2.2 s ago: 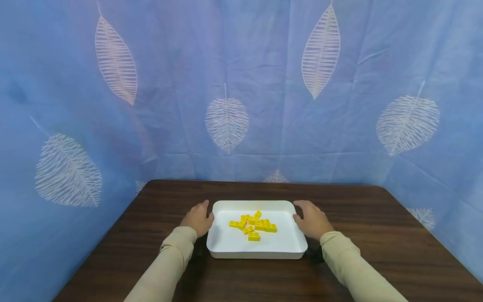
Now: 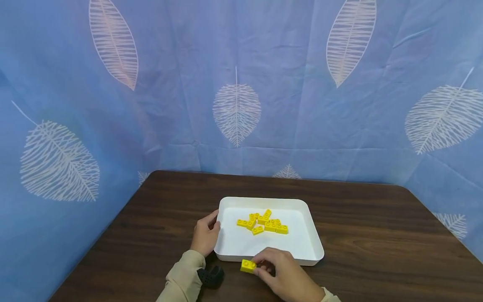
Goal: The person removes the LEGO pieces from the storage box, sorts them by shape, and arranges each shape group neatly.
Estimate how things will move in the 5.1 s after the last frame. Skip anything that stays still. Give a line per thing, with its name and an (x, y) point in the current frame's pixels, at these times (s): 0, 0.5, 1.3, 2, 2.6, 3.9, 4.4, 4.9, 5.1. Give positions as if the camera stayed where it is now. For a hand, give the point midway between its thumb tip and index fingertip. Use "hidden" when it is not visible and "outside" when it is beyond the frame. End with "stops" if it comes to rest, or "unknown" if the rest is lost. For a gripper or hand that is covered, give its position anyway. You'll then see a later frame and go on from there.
yellow LEGO brick: (248, 267) (239, 285) stops
yellow LEGO brick: (281, 229) (281, 229) (277, 227) (260, 288) stops
yellow LEGO brick: (270, 227) (270, 227) (270, 227) (270, 227) (270, 227) (281, 289) stops
right hand: (256, 268) (259, 262) (282, 230) (266, 291) (278, 231) (290, 293) (288, 255) (276, 220) (271, 220)

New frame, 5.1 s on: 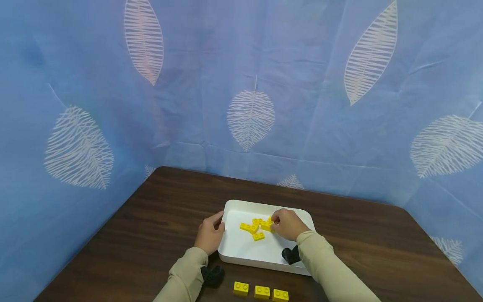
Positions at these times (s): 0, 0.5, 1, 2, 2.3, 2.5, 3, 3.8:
yellow LEGO brick: (266, 225) (274, 223) (303, 262) (301, 296) stops
yellow LEGO brick: (254, 228) (254, 228) (254, 228) (254, 228) (254, 228) (254, 228) (259, 228) (325, 289)
right hand: (276, 226) (282, 226) (311, 264) (297, 239) (273, 225) (262, 225) (265, 229) (333, 293)

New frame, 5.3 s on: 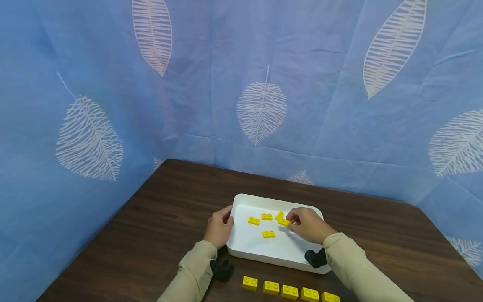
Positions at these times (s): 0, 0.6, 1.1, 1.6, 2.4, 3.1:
yellow LEGO brick: (285, 222) outside outside stops
yellow LEGO brick: (279, 216) (279, 216) (279, 216) (279, 216) (280, 220) (277, 279)
right hand: (293, 227) outside unknown

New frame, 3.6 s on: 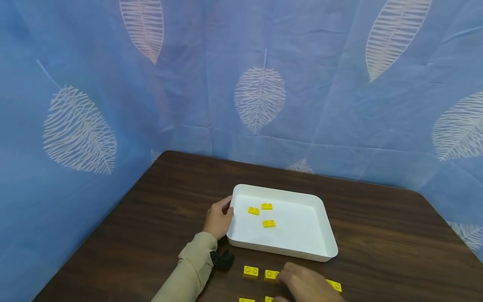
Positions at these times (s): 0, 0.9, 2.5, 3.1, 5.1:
yellow LEGO brick: (269, 223) (268, 224) outside hidden outside
yellow LEGO brick: (266, 206) (266, 206) (266, 206) (266, 206) outside

